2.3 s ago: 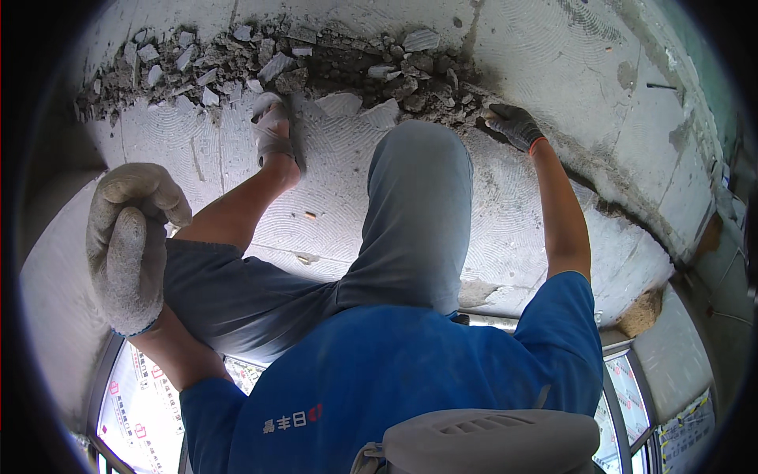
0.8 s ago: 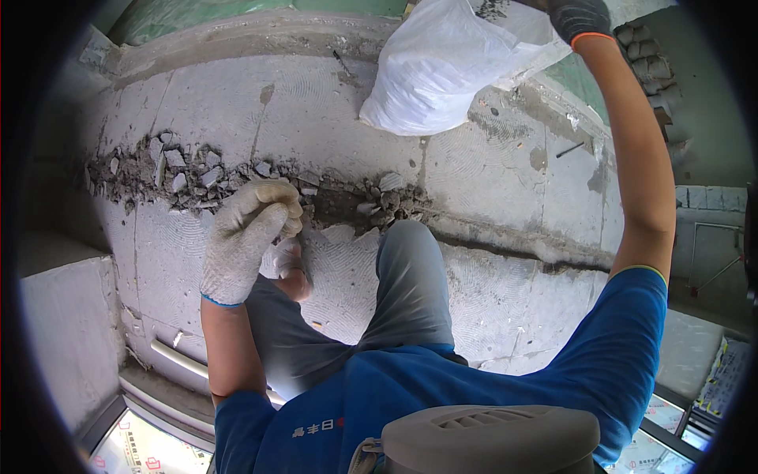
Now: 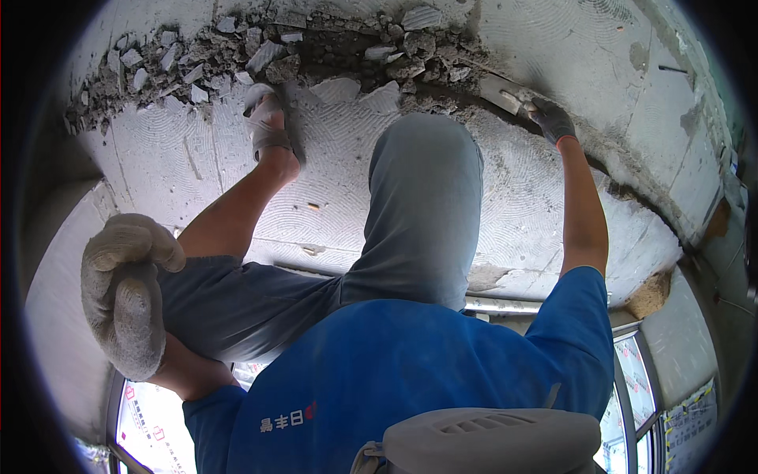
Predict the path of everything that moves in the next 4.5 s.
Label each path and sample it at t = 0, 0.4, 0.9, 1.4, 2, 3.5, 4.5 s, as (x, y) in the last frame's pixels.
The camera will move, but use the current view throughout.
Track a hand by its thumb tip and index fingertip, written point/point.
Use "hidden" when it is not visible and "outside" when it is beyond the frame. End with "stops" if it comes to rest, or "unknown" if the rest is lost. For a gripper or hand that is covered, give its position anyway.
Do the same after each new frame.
steel trowel with wooden handle: (507, 97) (470, 83) (499, 82) hidden hidden (456, 81) hidden
left hand: (138, 289)/(147, 233) (137, 271)/(144, 223) (124, 237)/(134, 194) (122, 198)/(130, 154) (164, 243)/(173, 200) (195, 282)/(181, 224) (128, 193)/(142, 150)
right hand: (529, 113)/(532, 101) (484, 93)/(484, 83) (539, 98)/(537, 82) unknown

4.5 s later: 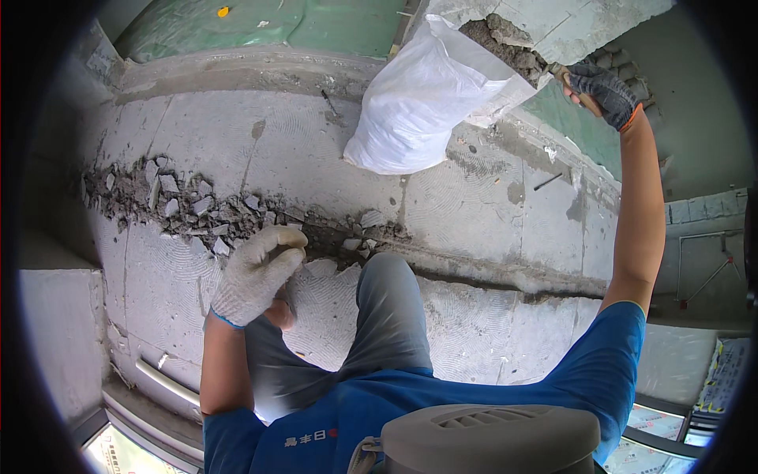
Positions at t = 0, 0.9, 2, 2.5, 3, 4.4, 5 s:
steel trowel with wooden handle: (531, 62) (452, 270) (374, 252) (418, 223) (539, 60) (434, 235) (450, 214)
left hand: (295, 258)/(300, 248) (302, 284)/(302, 264) (294, 309)/(289, 286) (296, 279)/(300, 265) (286, 248)/(284, 229) (289, 307)/(284, 286) (282, 313)/(274, 292)
right hand: (569, 78)/(567, 87) (477, 283)/(479, 274) (387, 256)/(389, 245) (448, 234)/(446, 218) (579, 73)/(575, 84) (432, 260)/(441, 256) (441, 232)/(448, 232)

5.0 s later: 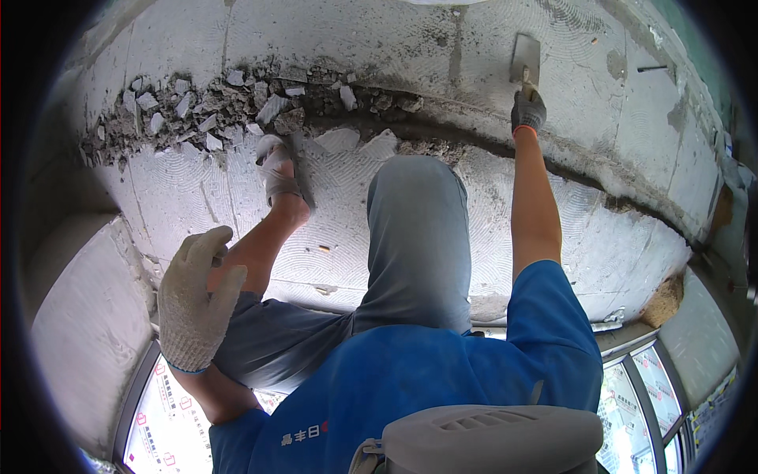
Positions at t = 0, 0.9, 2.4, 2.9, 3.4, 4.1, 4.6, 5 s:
steel trowel with wooden handle: (526, 68) (440, 48) hidden (444, 110) hidden hidden hidden hidden
left hand: (236, 269)/(222, 233) (245, 275)/(230, 236) (247, 279)/(235, 239) (235, 267)/(221, 223) (222, 235)/(211, 196) (209, 233)/(193, 185) (223, 234)/(210, 194) (233, 228)/(220, 181)
right hand: (512, 90)/(522, 91) (437, 69)/(445, 57) (418, 164)/(408, 167) (466, 152)/(461, 145) unknown

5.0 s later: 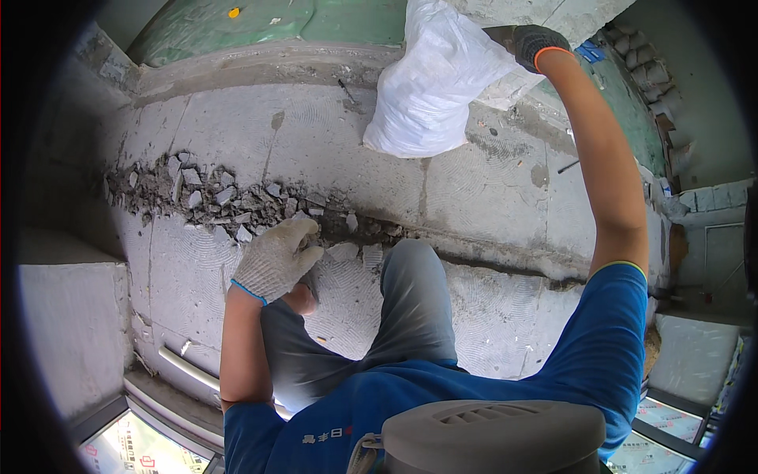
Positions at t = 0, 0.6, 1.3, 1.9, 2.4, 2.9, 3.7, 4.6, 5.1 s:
steel trowel with wooden handle: (502, 37) (510, 228) (485, 254) (467, 272) (470, 273) (470, 277) (429, 289) stops
white woven sack: (426, 85) (447, 102) (436, 95) (435, 96) (424, 84) (423, 82) (417, 105) (419, 128) (442, 140)
left hand: (317, 253)/(311, 231) (293, 229)/(292, 215) (427, 40)/(435, 21) (429, 90)/(423, 86) (445, 30)/(439, 18) outside (405, 61)/(402, 67) (403, 109)/(402, 116) (393, 133)/(389, 141)
right hand: (513, 48)/(520, 42) (499, 229)/(505, 231) (481, 277)/(486, 274) (455, 296)/(453, 300) (462, 296)/(462, 300) (462, 303)/(463, 304) (430, 320)/(437, 325) (438, 115)/(484, 122) (528, 186)/(518, 188)

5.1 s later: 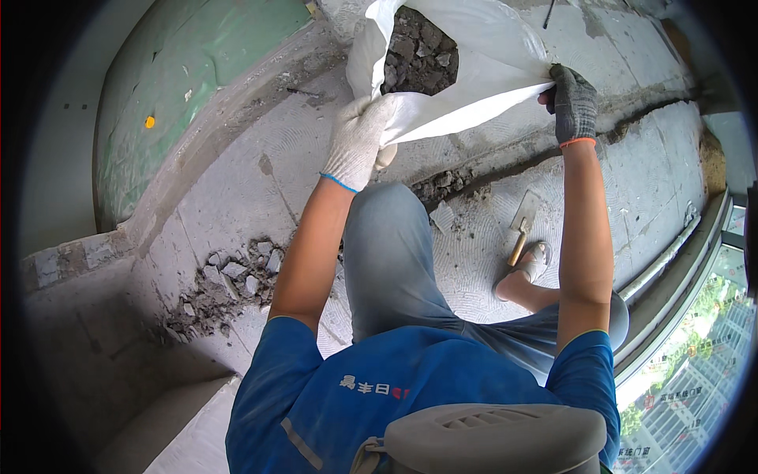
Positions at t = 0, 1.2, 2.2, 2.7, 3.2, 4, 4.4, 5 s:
steel trowel with wooden handle: (525, 222) (525, 222) (525, 222) (525, 222) (525, 222) (525, 222) (525, 222) (539, 211)
white woven sack: (441, 71) (395, 52) (381, 50) (383, 54) (358, 49) (387, 61) stops
left hand: (389, 100)/(390, 110) (315, 23)/(322, 33) (283, 51)/(292, 36) outside/(256, 5) (249, 10)/(255, 20) (338, 39)/outside (227, 38)/(223, 29) (376, 173)/(380, 156)
right hand: (553, 65)/(542, 72) outside outside outside outside (561, 116)/(564, 83) (575, 220)/(577, 223) (534, 243)/(537, 241)

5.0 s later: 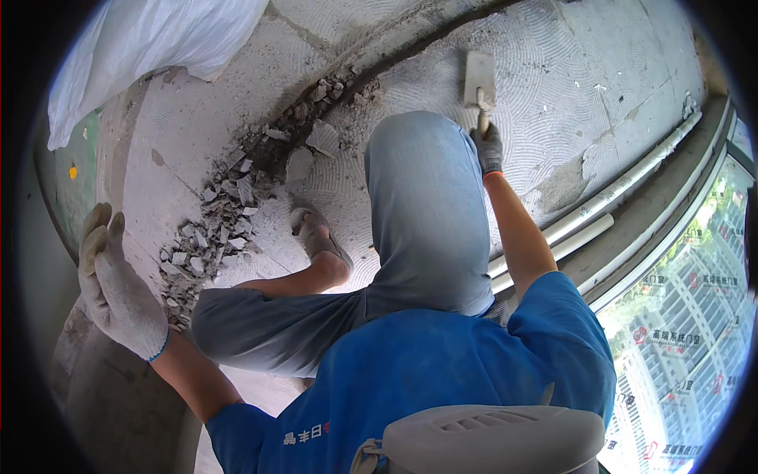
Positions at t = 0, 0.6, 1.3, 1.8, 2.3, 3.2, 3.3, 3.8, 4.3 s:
steel trowel with wooden handle: (481, 90) (403, 96) (394, 56) (367, 62) (343, 83) (254, 74) (203, 63) hidden (265, 83)
left hand: (99, 254)/(102, 221) (167, 354)/(164, 331) (204, 365)/(202, 349) (203, 383)/(200, 360) (199, 370)/(197, 347) (184, 353)/(180, 338) (180, 347)/(175, 333) (187, 338)/(183, 326) (204, 348)/(194, 334)
right hand: (480, 132)/(485, 129) (423, 127)/(434, 112) (443, 57)/(443, 40) (395, 48)/(381, 40) (369, 67)/(356, 57) (307, 28)/(285, 17) (249, 3)/outside unknown

